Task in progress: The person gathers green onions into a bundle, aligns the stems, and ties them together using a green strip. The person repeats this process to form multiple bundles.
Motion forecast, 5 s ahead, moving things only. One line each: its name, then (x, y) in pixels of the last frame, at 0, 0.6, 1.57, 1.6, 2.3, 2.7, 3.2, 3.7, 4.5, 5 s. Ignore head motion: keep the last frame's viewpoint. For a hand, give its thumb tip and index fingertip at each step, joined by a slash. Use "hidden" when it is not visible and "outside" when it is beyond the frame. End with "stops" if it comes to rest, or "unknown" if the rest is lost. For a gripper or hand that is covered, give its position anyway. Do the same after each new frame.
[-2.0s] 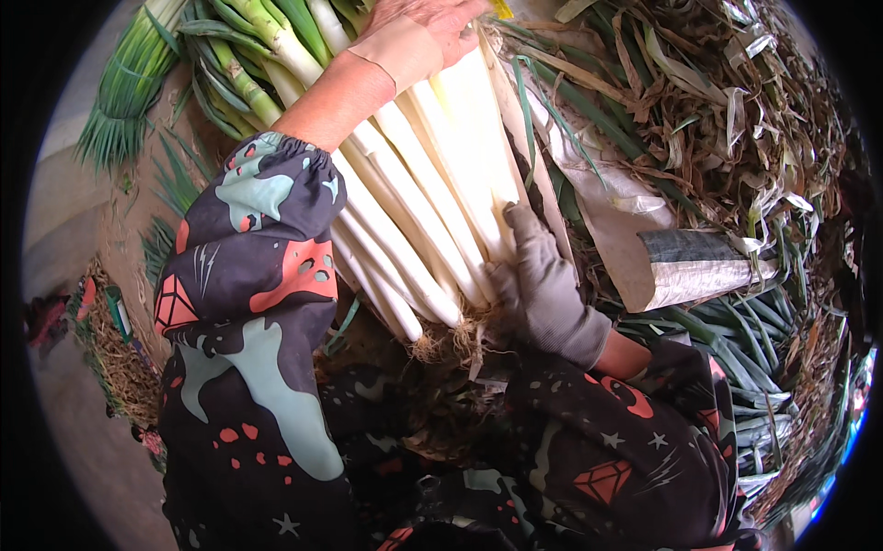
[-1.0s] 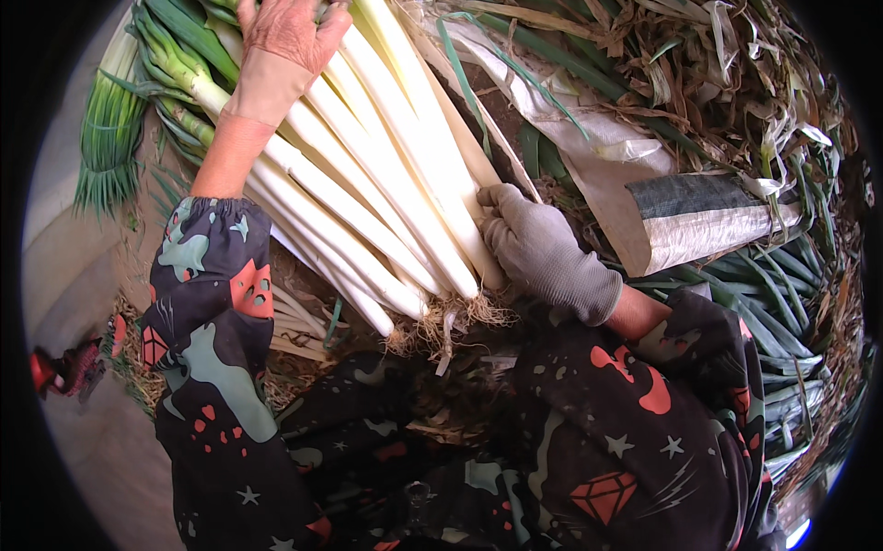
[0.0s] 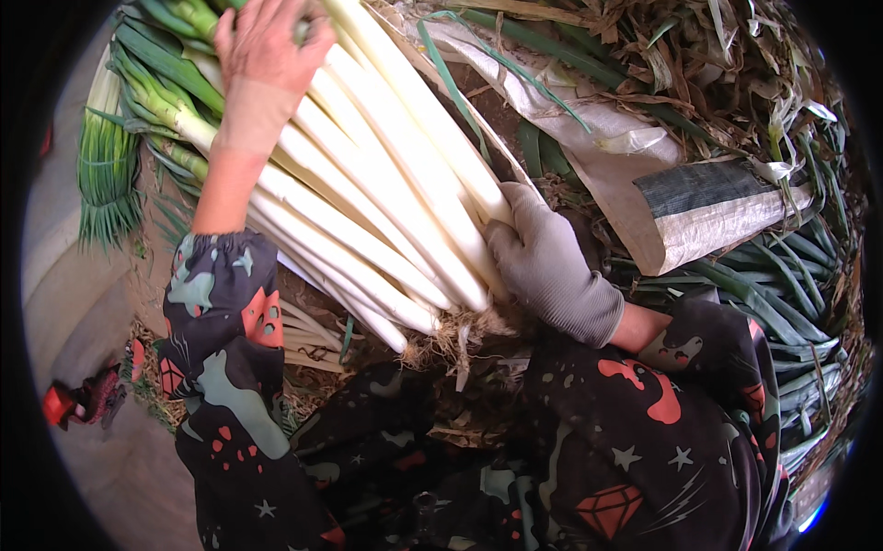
large bundle of green onions: (345, 152) (345, 151) (351, 164) (351, 163) (360, 170) (365, 169) (361, 166) (361, 164) (367, 169) (368, 174)
left hand: (317, 16)/(314, 4) (349, 8)/outside outside outside (363, 18)/(347, 15) (366, 26)/(351, 18) (355, 18)/(350, 7) (358, 20)/(350, 6) (364, 21)/(352, 15) (381, 57)/(371, 48)
right hand: (493, 220)/(496, 184) (487, 211)/(492, 175) (493, 221)/(498, 207) (495, 220)/(501, 208) (502, 278)/(508, 266) (489, 273)/(519, 272) (512, 285)/(508, 269) (510, 308)/(503, 275) (521, 254)/(526, 249) (475, 259)/(497, 246)

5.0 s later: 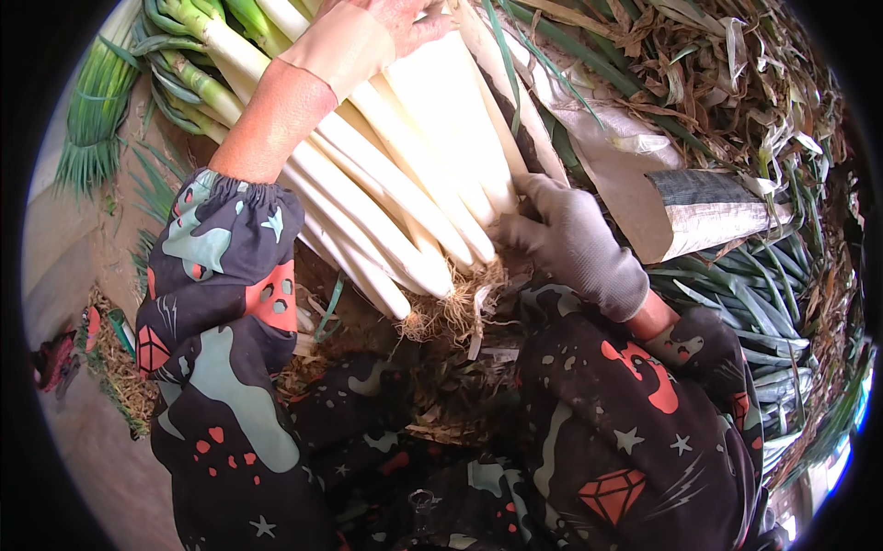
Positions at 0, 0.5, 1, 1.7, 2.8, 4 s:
large bundle of green onions: (386, 131) (385, 132) (383, 131) (384, 132) (301, 126) (301, 126)
green tying strip: (510, 72) (510, 72) (510, 72) (510, 72) (308, 298) (378, 147)
left hand: (439, 14)/(432, 4) (426, 29)/(424, 17) (420, 28)/(425, 11) (437, 20)/(432, 9) (353, 294)/(358, 269) (423, 190)/(421, 215)
right hand: (493, 226)/(512, 219) (495, 223)/(518, 188) (523, 199)/(529, 180) (515, 83)/(540, 65) (407, 104)/(407, 125) (380, 139)/(388, 155)

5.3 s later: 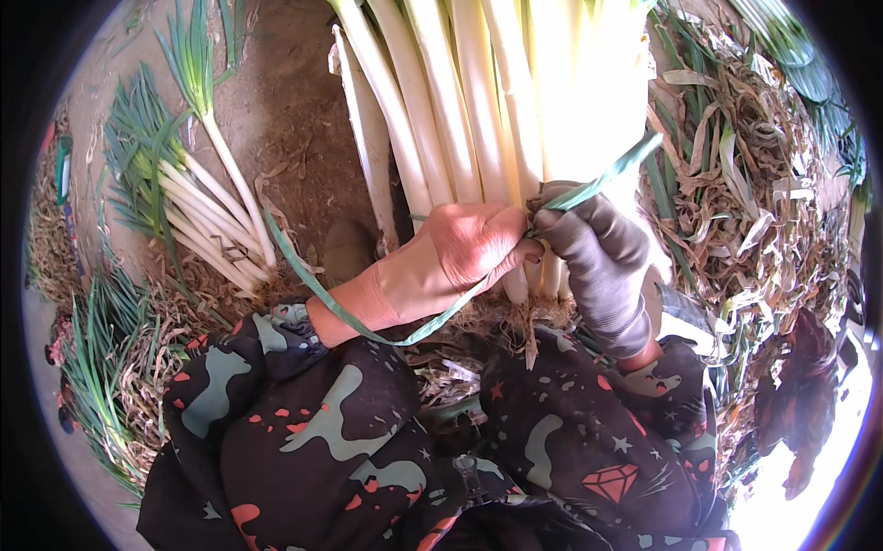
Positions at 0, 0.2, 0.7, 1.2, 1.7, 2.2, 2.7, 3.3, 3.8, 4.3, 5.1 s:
large bundle of green onions: (504, 90) (504, 90) (501, 79) (509, 56) (509, 107) (517, 83) (508, 70) (511, 107) (511, 107) (511, 107) (510, 53)
green tying strip: (545, 209) (535, 219) (498, 207) (511, 227) (506, 235) (479, 240) (506, 239) (487, 238) (526, 233) (527, 241) (520, 233)
left hand: (528, 249)/(512, 244) (520, 247)/(517, 220) (468, 137)/(475, 244) (413, 140)/(375, 219) (434, 146)/(403, 210) (431, 149)/(405, 212) (420, 150)/(393, 223) (363, 176)/(331, 159) (524, 215)/(526, 229) (547, 179)/(528, 246) (458, 140)/(411, 219)
right hand: (544, 222)/(544, 221) (593, 186)/(562, 194) (593, 184)/(590, 197) (685, 172)/(686, 219) (570, 256)/(585, 221) (553, 254)/(540, 285) (599, 186)/(618, 246) (594, 184)/(606, 219) (594, 181)/(599, 215) (589, 189)/(592, 225) (625, 203)/(638, 255)

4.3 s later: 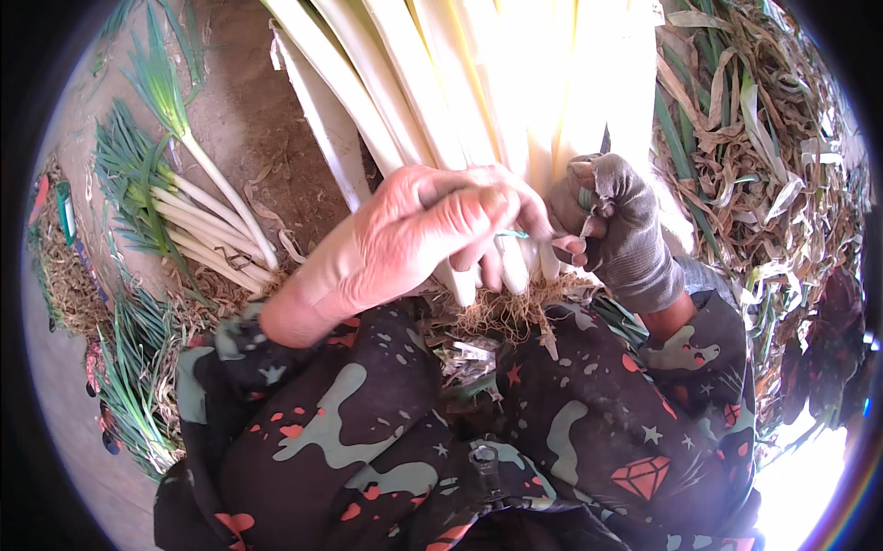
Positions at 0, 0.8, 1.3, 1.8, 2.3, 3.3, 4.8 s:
large bundle of green onions: (483, 76) (455, 31) (460, 35) (495, 34) (478, 35) (464, 25) (459, 25)
green tying strip: (513, 234) (495, 226) (498, 224) (480, 230) (495, 212) (424, 220) (511, 203)
left hand: (511, 179)/(503, 254) (396, 145)/(362, 243) (389, 125)/(353, 212) (515, 98)/(458, 161) (492, 305)/(474, 302) (472, 306)/(460, 294) (481, 222)/(472, 212)
right hand: (586, 162)/(593, 205) (630, 181)/(646, 247) (628, 178)/(637, 237) (448, 324)/(475, 326) (328, 206)/(339, 182) (453, 453)/(430, 426) (553, 184)/(548, 172)

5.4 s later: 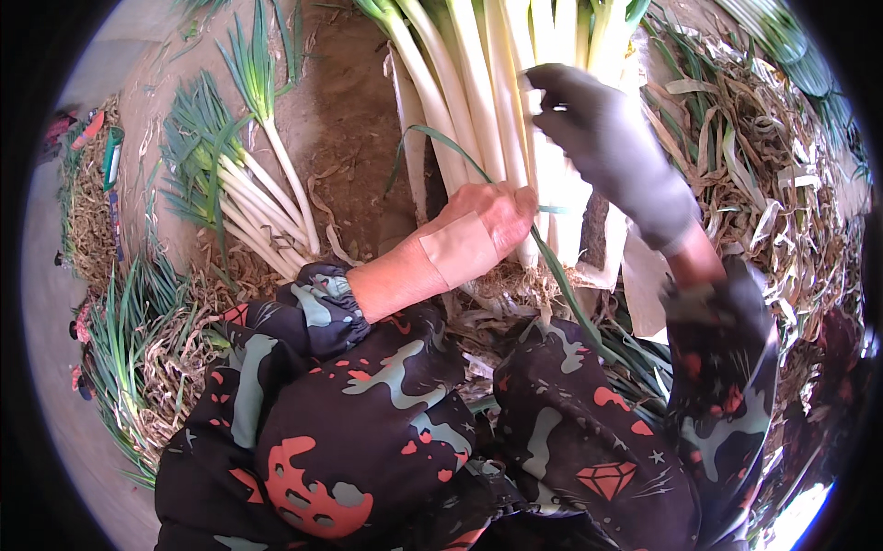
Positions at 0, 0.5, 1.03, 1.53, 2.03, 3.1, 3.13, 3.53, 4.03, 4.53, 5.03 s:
green tying strip: (541, 220) (539, 204) (535, 222) (526, 211) (526, 207) (530, 214) (531, 211) (524, 210) (521, 204) (525, 208) (530, 209)
left hand: (519, 223)/(516, 209) (512, 221)/(526, 211) (499, 209)/(511, 195) (512, 203)/(496, 204) (515, 201)/(502, 200) (514, 203)/(504, 201) (513, 204)/(503, 202) (507, 203)/(491, 202) (496, 195)/(483, 194) (505, 200)/(492, 205) (514, 202)/(498, 199)
right hand: (530, 123)/(523, 89) (561, 115)/(561, 101) (637, 262)/(624, 262) (584, 220)/(579, 208) (584, 203)/(586, 189) (582, 224)/(588, 207) (580, 223)/(584, 207) (567, 217)/(568, 196) (566, 215)/(565, 193) (560, 220)/(558, 213) (576, 237)/(566, 232)

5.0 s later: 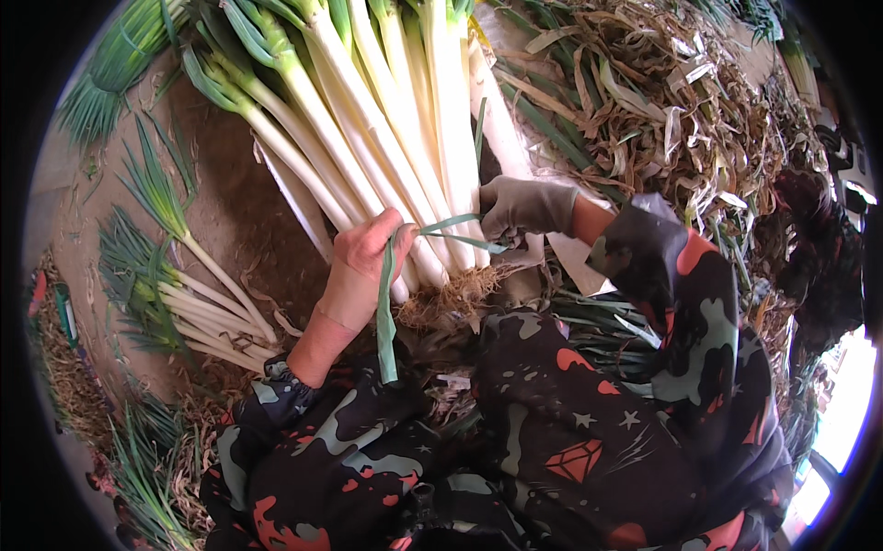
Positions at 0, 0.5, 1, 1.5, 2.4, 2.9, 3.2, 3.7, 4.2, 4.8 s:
right hand: (486, 233)/(477, 231) (487, 232)/(477, 228) (481, 225)/(484, 216) (481, 217)/(479, 208) (484, 221)/(482, 203) (480, 214)/(479, 167) (479, 212)/(478, 165) (509, 195)/(513, 157) (497, 231)/(499, 202) (485, 217)/(486, 184)

